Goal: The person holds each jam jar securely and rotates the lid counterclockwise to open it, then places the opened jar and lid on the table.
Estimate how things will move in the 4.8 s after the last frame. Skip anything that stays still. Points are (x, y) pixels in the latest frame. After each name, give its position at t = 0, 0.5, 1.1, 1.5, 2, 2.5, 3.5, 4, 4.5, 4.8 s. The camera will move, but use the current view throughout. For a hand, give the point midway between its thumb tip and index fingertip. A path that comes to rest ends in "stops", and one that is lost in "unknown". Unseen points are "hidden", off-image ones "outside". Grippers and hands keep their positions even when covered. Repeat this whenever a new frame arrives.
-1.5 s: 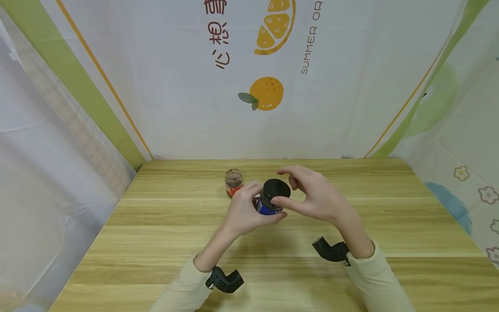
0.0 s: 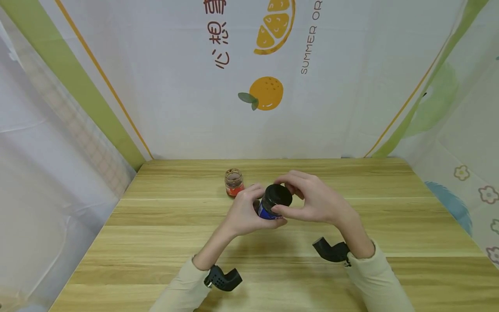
glass jam jar with blue label: (271, 206) (272, 209) (269, 200) (269, 195) (270, 193) (271, 189) (276, 186) stops
black jar lid with white lining: (278, 195) (278, 197) (283, 187) (287, 181) (290, 177) (295, 172) (298, 170) (300, 169) (301, 172) (300, 175)
left hand: (278, 212) (279, 214) (275, 207) (274, 202) (275, 199) (276, 195) (281, 190) stops
right hand: (270, 199) (270, 201) (275, 191) (282, 183) (285, 179) (291, 175) (293, 171) (295, 170) (295, 174) (296, 178)

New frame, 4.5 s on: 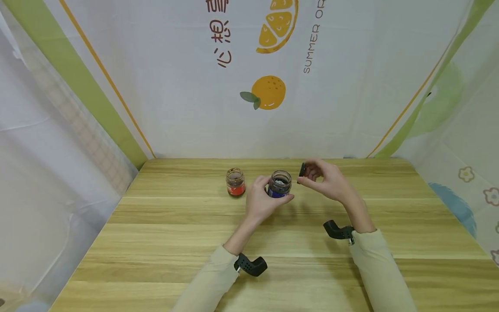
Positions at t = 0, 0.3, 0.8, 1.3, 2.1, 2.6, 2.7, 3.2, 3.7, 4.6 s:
black jar lid with white lining: (302, 172) (302, 175) (301, 181) (299, 186) (298, 191) stops
right hand: (297, 174) (297, 178) (296, 183) (295, 188) (295, 192) (295, 192) (296, 192) (297, 192) stops

